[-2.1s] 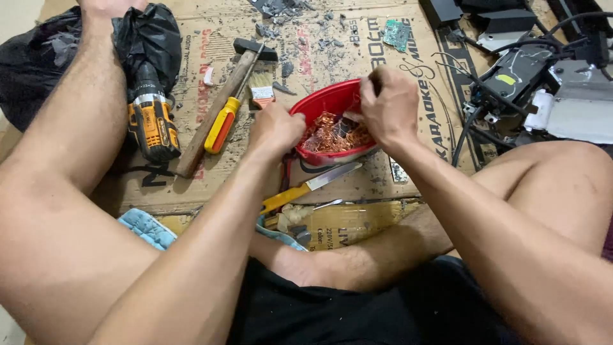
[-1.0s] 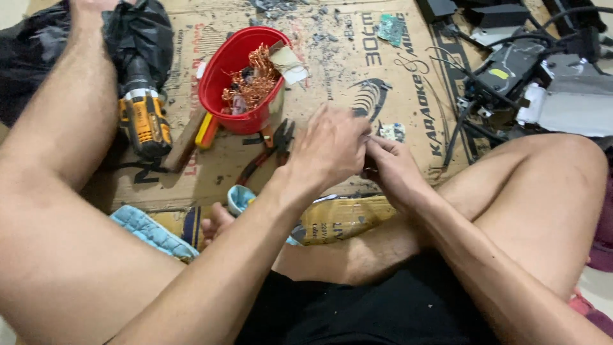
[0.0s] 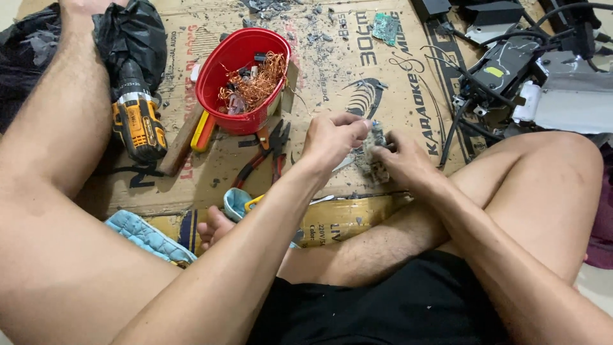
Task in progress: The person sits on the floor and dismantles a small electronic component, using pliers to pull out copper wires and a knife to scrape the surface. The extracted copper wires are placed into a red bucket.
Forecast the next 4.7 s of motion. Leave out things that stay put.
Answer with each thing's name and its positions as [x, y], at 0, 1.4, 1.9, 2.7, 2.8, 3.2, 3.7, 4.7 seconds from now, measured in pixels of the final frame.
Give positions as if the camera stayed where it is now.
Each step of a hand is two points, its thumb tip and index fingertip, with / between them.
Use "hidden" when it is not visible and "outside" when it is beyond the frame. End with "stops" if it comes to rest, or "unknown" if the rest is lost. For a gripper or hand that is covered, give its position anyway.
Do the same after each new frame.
left hand: [368, 129]/[366, 124] [354, 149]/[363, 153] [356, 152]/[361, 153] [353, 152]/[356, 156] [353, 147]/[356, 152] [353, 149]/[354, 153] [350, 148]/[353, 152] [348, 145]/[349, 144]
right hand: [372, 148]/[381, 147] [371, 152]/[371, 157] [371, 152]/[371, 157] [372, 155]/[369, 158] [369, 157]/[369, 159] [370, 156]/[370, 155] [369, 156]/[369, 156] [352, 154]/[366, 149]

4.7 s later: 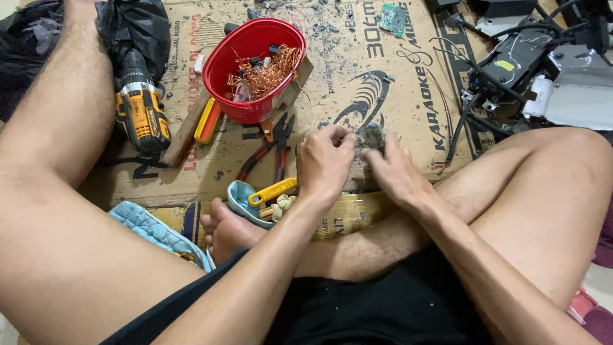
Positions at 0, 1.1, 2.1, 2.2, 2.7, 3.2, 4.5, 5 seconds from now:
red plastic bucket of copper wire: [254, 69] [254, 69] [254, 69] [254, 69] [254, 69] [255, 72] [315, 118] [317, 120]
left hand: [351, 139]/[352, 139] [356, 146]/[362, 143] [353, 146]/[358, 144] [353, 143]/[360, 144] [303, 71]/[308, 76] [293, 106]/[268, 94] [273, 157]/[302, 140] [275, 159]/[303, 146]
right hand: [355, 149]/[370, 144] [362, 152]/[363, 152] [365, 155]/[363, 153] [365, 156]/[363, 155] [377, 153]/[378, 154] [377, 156]/[385, 145] [321, 150]/[319, 129] [333, 128]/[325, 139]

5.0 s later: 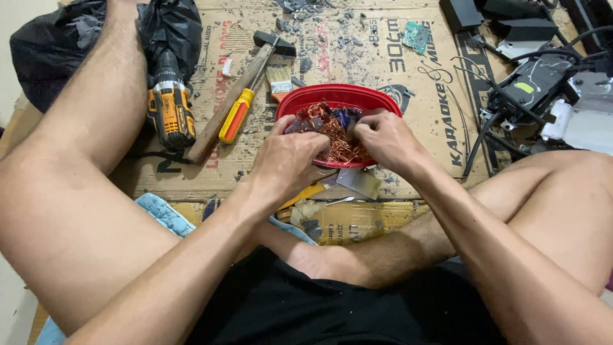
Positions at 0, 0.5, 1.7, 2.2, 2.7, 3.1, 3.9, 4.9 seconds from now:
red plastic bucket of copper wire: [339, 125] [340, 126] [332, 120] [336, 122] [335, 121] [331, 119] [330, 122] [212, 49]
small green and white circuit board: hidden [415, 158] [415, 158] [415, 158] [415, 158] [415, 158] [415, 158] [389, 148]
left hand: [295, 160]/[323, 149] [294, 160]/[325, 151] [292, 155]/[321, 147] [296, 159]/[324, 149] [300, 160]/[323, 150] [307, 161]/[323, 147] [309, 164]/[324, 154] [358, 137]/[369, 125]
right hand: [355, 134]/[345, 144] [352, 150]/[346, 148] [350, 121]/[345, 119] [343, 118]/[344, 113] [344, 121]/[339, 115] [340, 120]/[338, 117] [370, 96]/[369, 88] [401, 148]/[399, 144]

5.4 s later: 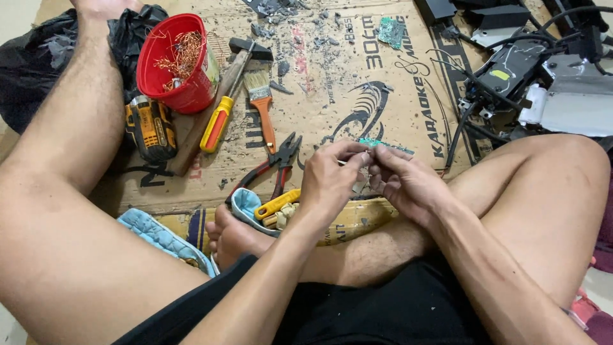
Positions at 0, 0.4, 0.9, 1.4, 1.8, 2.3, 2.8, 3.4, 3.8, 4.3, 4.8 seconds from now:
small green and white circuit board: [383, 148] [373, 151] [381, 157] [376, 154] [374, 155] [373, 154] [372, 155] [370, 155] [370, 154] [376, 156] [383, 147]
left hand: [365, 159]/[369, 150] [359, 160]/[358, 152] [362, 159]/[364, 153] [363, 159]/[367, 152] [364, 159]/[367, 153] [363, 160]/[369, 156] [357, 160]/[367, 158] [355, 157]/[360, 159] [354, 156]/[357, 159] [244, 95]/[250, 102] [322, 159]/[320, 151]
right hand: [380, 145]/[375, 148] [374, 168]/[373, 141] [390, 148]/[380, 150] [378, 157]/[370, 153] [379, 158]/[371, 157] [376, 159]/[370, 162] [375, 162]/[370, 166] [375, 159]/[373, 168] [375, 159]/[372, 167] [372, 161]/[377, 167] [387, 143]/[388, 158]

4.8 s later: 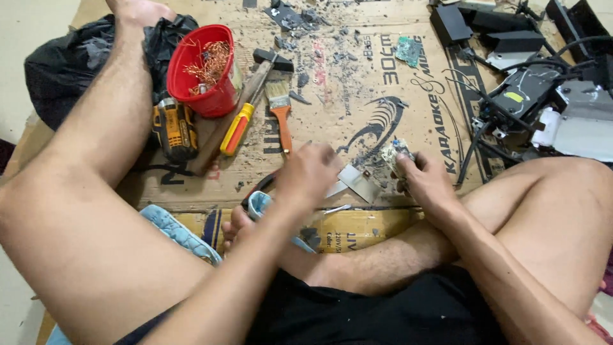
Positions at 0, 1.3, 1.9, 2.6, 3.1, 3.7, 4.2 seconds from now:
small green and white circuit board: [397, 159] [375, 162] [375, 177] [385, 184] [384, 181] [371, 178] [371, 172]
knife with yellow handle: [334, 190] [307, 166] [318, 158] [347, 179] [342, 178] [309, 150] [300, 146]
small yellowish rectangular plate: [359, 183] [345, 165] [338, 168] [306, 110] stops
thin silver metal pick: [336, 209] [336, 209] [336, 209] [336, 209] [336, 209] [336, 209] [341, 187]
left hand: [337, 167]/[335, 160] [330, 156]/[323, 152] [336, 165]/[327, 158] [373, 172]/[361, 164] [368, 164]/[355, 157] [332, 165]/[329, 140] [325, 205]/[327, 200]
right hand: [401, 156]/[400, 171] [388, 157]/[381, 174] [395, 169]/[387, 188] [384, 165]/[381, 171] [383, 162]/[380, 167] [375, 187]/[379, 168] [377, 182]/[383, 169]

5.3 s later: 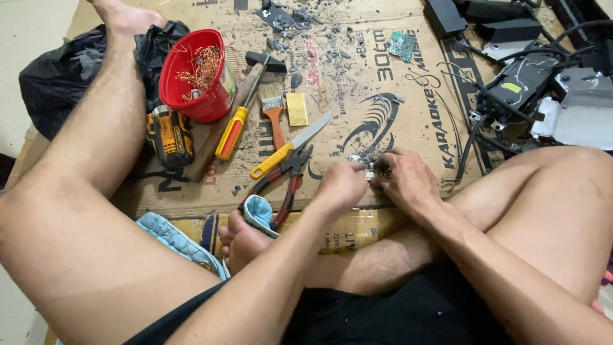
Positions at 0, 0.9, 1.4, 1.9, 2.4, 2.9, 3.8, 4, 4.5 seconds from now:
left hand: [359, 177]/[367, 173] [357, 181]/[364, 180] [362, 186]/[367, 179] [360, 176]/[363, 169] [363, 194]/[366, 177] [358, 184]/[361, 178] [360, 182]/[358, 170] [357, 193]/[358, 179] [344, 191]/[354, 174]

